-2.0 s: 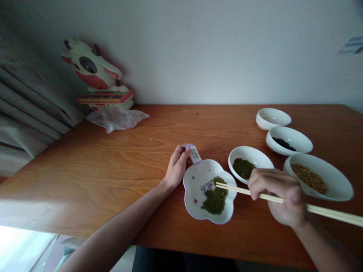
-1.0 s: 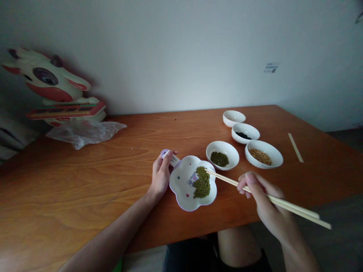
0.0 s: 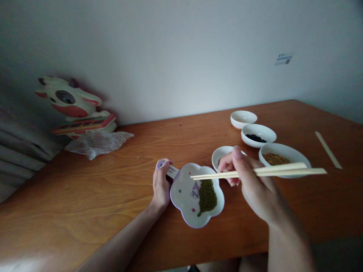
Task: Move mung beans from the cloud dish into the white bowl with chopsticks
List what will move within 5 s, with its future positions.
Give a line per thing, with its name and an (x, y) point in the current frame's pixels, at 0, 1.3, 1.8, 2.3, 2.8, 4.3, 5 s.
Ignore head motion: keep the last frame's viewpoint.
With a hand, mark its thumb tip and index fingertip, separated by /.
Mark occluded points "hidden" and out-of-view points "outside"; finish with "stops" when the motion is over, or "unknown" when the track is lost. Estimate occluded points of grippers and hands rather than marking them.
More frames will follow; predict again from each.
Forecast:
pair of wooden chopsticks: (247, 173) (251, 181) (247, 184) (245, 182) (247, 186) (230, 185) (237, 186)
purple-rimmed cloud-shaped dish with handle: (197, 195) (193, 188) stops
right hand: (231, 149)/(224, 174) (240, 166)/(235, 184) (240, 165)/(230, 192) (240, 162)/(227, 191) (240, 165)/(229, 194) (221, 167)/(215, 191) (236, 164)/(217, 191)

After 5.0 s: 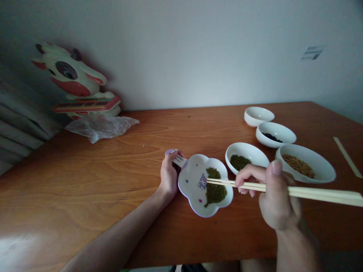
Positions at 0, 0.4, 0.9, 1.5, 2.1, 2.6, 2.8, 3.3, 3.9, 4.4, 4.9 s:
pair of wooden chopsticks: (269, 189) (262, 179) (271, 179) (276, 183) (258, 188) (258, 186) (257, 185) (271, 180) (234, 193) (254, 183) (263, 186)
right hand: (273, 164)/(238, 191) (263, 158)/(234, 178) (267, 155)/(240, 178) (270, 159)/(245, 181) (255, 167)/(231, 190) (256, 163)/(232, 191) (254, 160)/(231, 190) (267, 158)/(247, 178) (209, 179)/(209, 197) (237, 162)/(223, 180) (267, 167)/(235, 188)

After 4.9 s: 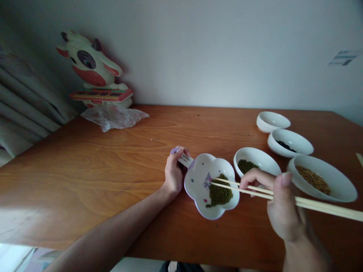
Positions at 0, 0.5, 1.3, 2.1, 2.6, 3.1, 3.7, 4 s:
pair of wooden chopsticks: (275, 196) (272, 200) (280, 200) (279, 201) (289, 204) (288, 204) (286, 206) (286, 206)
right hand: (283, 176)/(242, 194) (271, 179)/(244, 198) (282, 181)/(247, 197) (271, 179)/(246, 199) (288, 179)/(255, 201) (276, 180)/(252, 202) (274, 181)/(252, 204) (268, 181)/(251, 203)

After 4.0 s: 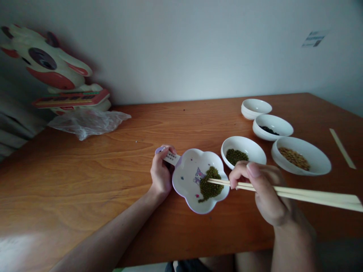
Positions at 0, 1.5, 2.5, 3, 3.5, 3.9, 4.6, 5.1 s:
right hand: (250, 168)/(237, 192) (254, 168)/(231, 192) (261, 167)/(239, 190) (258, 167)/(237, 189) (255, 166)/(237, 189) (254, 167)/(236, 190) (256, 167)/(238, 190) (254, 165)/(236, 189)

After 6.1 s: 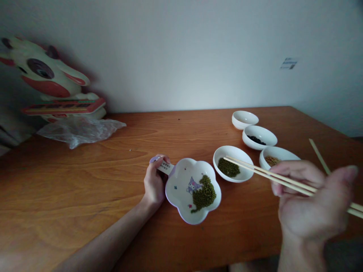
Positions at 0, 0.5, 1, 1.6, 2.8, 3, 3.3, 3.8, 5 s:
pair of wooden chopsticks: (284, 181) (258, 201) (258, 195) (260, 199) (258, 197) (256, 195) (260, 196) stops
right hand: (345, 166)/(276, 172) (247, 179)/(237, 203) (253, 172)/(237, 198) (246, 176)/(238, 202) (239, 177)/(236, 199) (240, 175)/(235, 199) (244, 175)/(237, 199) stops

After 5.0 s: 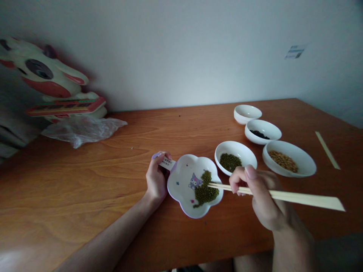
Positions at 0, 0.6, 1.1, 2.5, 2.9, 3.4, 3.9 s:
pair of wooden chopsticks: (262, 193) (262, 194) (264, 193) (246, 197) (242, 199) (243, 199) (261, 197)
left hand: (164, 155)/(168, 162) (164, 156)/(168, 161) (164, 156)/(167, 162) (166, 153)/(172, 159) (166, 154)/(173, 160) (167, 153)/(174, 159) (174, 163)/(171, 174)
right hand: (248, 172)/(240, 196) (245, 172)/(238, 196) (248, 172)/(238, 195) (241, 174)/(231, 205) (235, 177)/(226, 205) (239, 176)/(229, 203) (262, 176)/(247, 199)

